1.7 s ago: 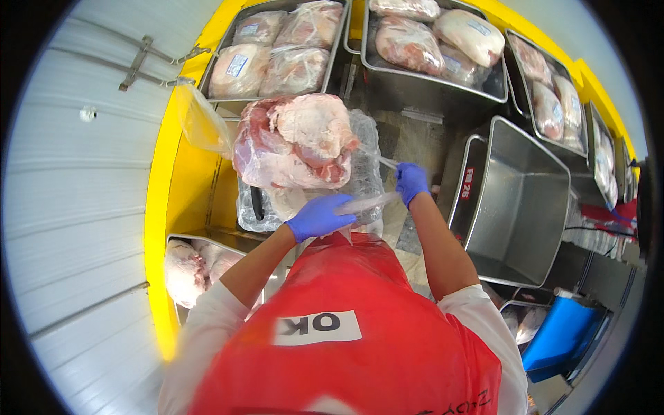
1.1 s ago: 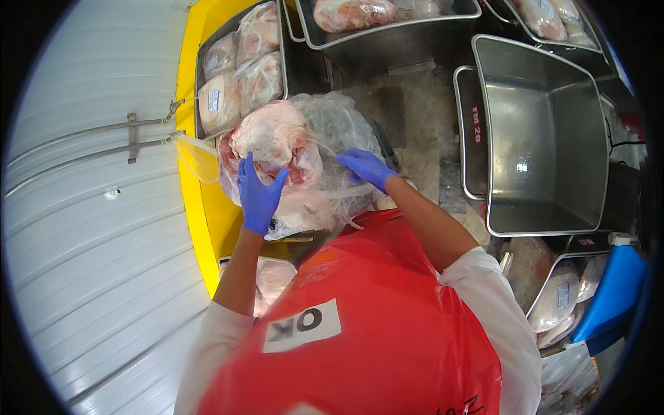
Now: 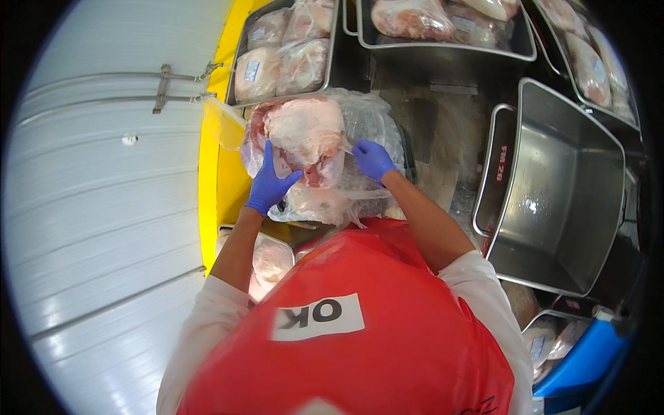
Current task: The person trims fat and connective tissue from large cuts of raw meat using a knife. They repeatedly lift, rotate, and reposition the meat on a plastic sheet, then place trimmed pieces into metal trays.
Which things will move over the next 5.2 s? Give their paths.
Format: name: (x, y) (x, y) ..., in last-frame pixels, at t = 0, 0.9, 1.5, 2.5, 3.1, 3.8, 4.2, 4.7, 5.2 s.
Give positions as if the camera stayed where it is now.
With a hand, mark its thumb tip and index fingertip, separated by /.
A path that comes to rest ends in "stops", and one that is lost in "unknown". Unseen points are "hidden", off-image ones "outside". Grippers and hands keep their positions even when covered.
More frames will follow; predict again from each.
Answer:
large raw pork cut: (295, 142) (291, 144) (291, 144) (306, 139) (319, 136) (317, 142) (308, 135) (315, 136) (314, 139)
black-handled knife: hidden (282, 186) (263, 193) (361, 216) (345, 201) (360, 202) (338, 206) (317, 195) (356, 191)
left hand: (300, 176)/(269, 144) (295, 195)/(288, 198) (273, 200)/(279, 204) (254, 122)/(241, 115) (269, 112)/(262, 109) (269, 122)/(260, 115) (260, 112)/(261, 110) (270, 118)/(262, 109) (275, 130)/(260, 116)
right hand: (355, 150)/(353, 151) (445, 204)/(445, 201) (351, 221)/(357, 210) (375, 253)/(386, 230) (369, 239)/(371, 204) (375, 234)/(379, 210) (367, 240)/(367, 217) (348, 224)/(341, 201) (373, 220)/(371, 200)

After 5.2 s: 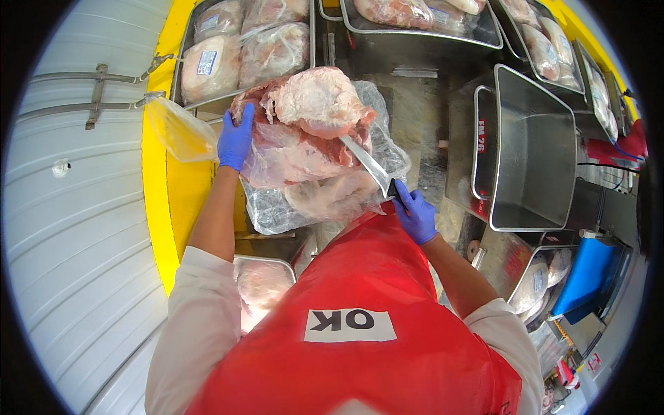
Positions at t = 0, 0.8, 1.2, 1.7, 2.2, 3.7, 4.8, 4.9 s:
black-handled knife: (379, 174) (396, 186) (423, 153) (398, 157) (396, 158) (409, 142) (391, 153) (391, 156)
left hand: (260, 120)/(232, 107) (319, 123)/(317, 91) (322, 114)/(317, 90) (326, 117)/(317, 94) (322, 112)/(309, 90) (332, 88)/(308, 87) stops
right hand: (397, 203)/(396, 181) (420, 220)/(420, 193) (451, 183)/(443, 154) (419, 186)/(416, 159) (415, 185)/(410, 167) (440, 165)/(430, 141) (425, 177)/(413, 152) (426, 181)/(414, 154)

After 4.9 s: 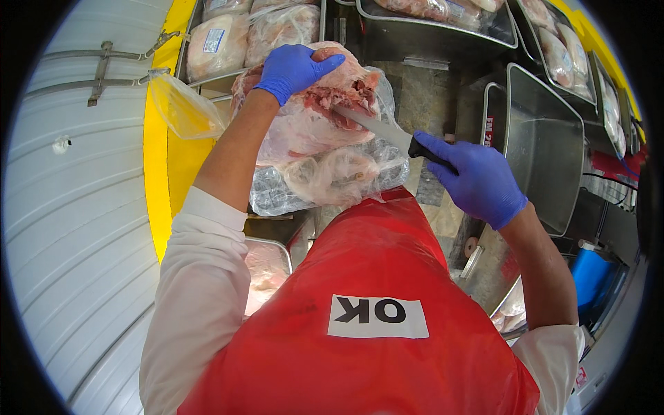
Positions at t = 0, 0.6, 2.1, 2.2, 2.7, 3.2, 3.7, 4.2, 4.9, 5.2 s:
black-handled knife: (397, 138) (421, 133) (396, 132) (399, 138) (402, 147) (419, 133) (405, 145) (413, 128) (409, 153) (410, 140)
left hand: (340, 63)/(311, 68) (342, 63)/(314, 67) (344, 63)/(326, 67) (343, 61)/(330, 64) (338, 59)/(318, 61) (341, 62)/(321, 64) (330, 60)/(310, 66) (332, 59)/(313, 66) (326, 58)/(303, 67) (326, 58)/(302, 66)
right hand: (434, 167)/(422, 137) (461, 168)/(449, 136) (424, 164)/(416, 131) (427, 178)/(422, 143) (426, 189)/(425, 160) (449, 162)/(440, 133) (427, 180)/(427, 152) (441, 152)/(429, 126) (428, 188)/(428, 160) (432, 172)/(428, 141)

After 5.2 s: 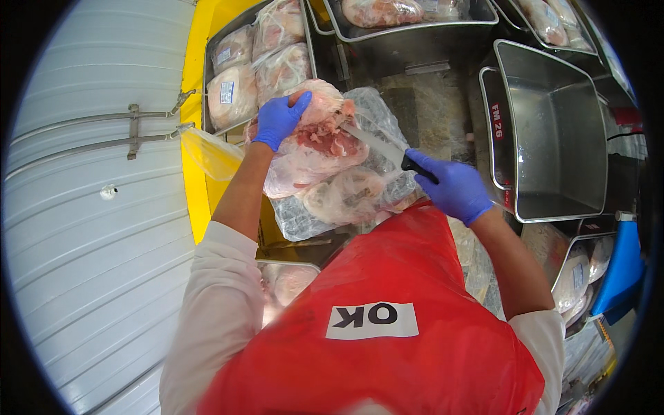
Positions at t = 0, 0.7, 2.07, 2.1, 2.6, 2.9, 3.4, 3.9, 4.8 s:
black-handled knife: (391, 154) (382, 170) (435, 190) (436, 190) (388, 194) (388, 186) (429, 194) (425, 163) (344, 124)
clear plastic meat wrapping bag: (344, 196) (344, 196) (344, 196) (344, 196) (352, 198) (364, 200) (354, 191) (347, 192) (350, 198)
left hand: (309, 97)/(295, 106) (306, 95)/(288, 110) (341, 122)/(336, 117) (341, 122)/(336, 118) (324, 197)/(323, 188) (346, 199)/(347, 178) (333, 194)/(333, 182) (330, 191)/(323, 189) (326, 119)/(291, 93)
right hand: (420, 179)/(409, 150) (392, 193)/(393, 182) (456, 219)/(462, 196) (456, 220)/(463, 197) (421, 209)/(416, 190) (418, 198)/(410, 180) (461, 214)/(461, 193) (455, 188)/(454, 170) (373, 138)/(379, 139)

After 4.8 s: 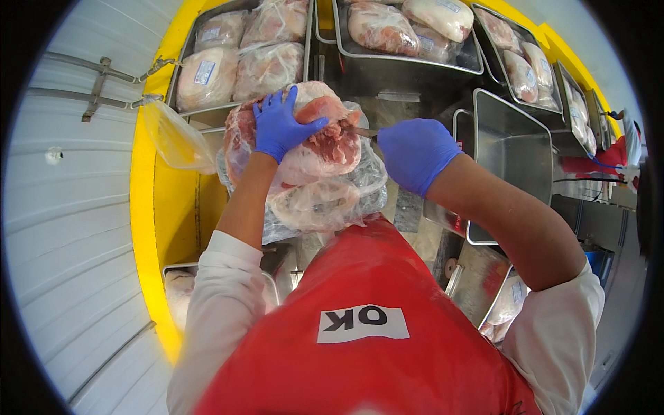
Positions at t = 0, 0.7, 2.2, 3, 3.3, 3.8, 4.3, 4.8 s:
large raw pork cut: (296, 138) (294, 137) (292, 139) (294, 141) (292, 142) (280, 147) (280, 147) (289, 146)
black-handled knife: (365, 133) (387, 162) (396, 113) (377, 109) (387, 102) (386, 155) (409, 150) (395, 116)
left hand: (322, 123)/(291, 87) (321, 126)/(293, 92) (312, 133)/(290, 96) (318, 136)/(294, 95) (313, 139)/(292, 98) (289, 146)/(278, 101) (286, 138)/(270, 100) (298, 141)/(284, 98)
right hand: (393, 153)/(394, 155) (402, 194)/(404, 171) (439, 131)/(431, 129) (411, 114)/(402, 110) (413, 104)/(400, 98) (406, 173)/(401, 159) (430, 178)/(425, 160) (421, 138)/(413, 125)

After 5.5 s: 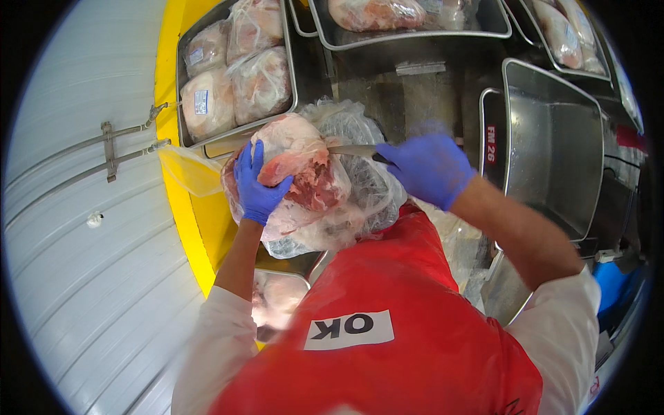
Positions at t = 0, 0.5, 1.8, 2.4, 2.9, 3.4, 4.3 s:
black-handled knife: (359, 150) (372, 186) (360, 203) (337, 217) (345, 212) stops
right hand: (393, 168)/(385, 156) (392, 214)/(391, 191) (372, 226)/(374, 206) (360, 230)/(358, 217) (324, 146)/(324, 136) (328, 148)/(328, 147) (337, 160)/(336, 159)

